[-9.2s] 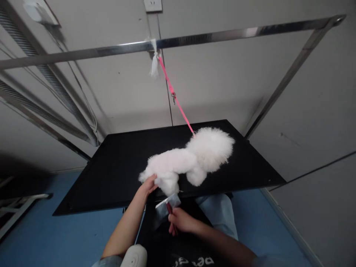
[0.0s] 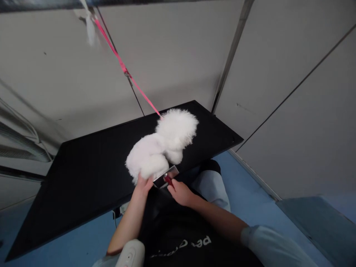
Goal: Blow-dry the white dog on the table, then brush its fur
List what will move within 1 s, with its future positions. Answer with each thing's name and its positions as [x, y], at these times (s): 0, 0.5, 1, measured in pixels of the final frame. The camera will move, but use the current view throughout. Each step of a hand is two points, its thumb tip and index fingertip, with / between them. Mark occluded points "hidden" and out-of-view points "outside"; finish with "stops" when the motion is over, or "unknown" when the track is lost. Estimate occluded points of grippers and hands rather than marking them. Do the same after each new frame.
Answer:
slicker brush with red handle: [167, 178] [171, 201] [163, 173]
right hand: [171, 190]/[171, 193] [171, 201]/[172, 204] [165, 190]/[163, 195]

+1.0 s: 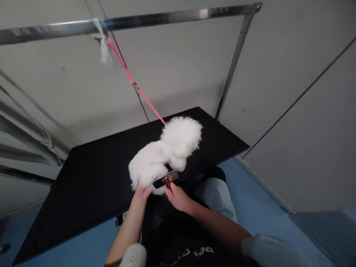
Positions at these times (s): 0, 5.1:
slicker brush with red handle: [167, 181] [184, 170]
right hand: [168, 199]/[166, 204] [183, 182]/[183, 185]

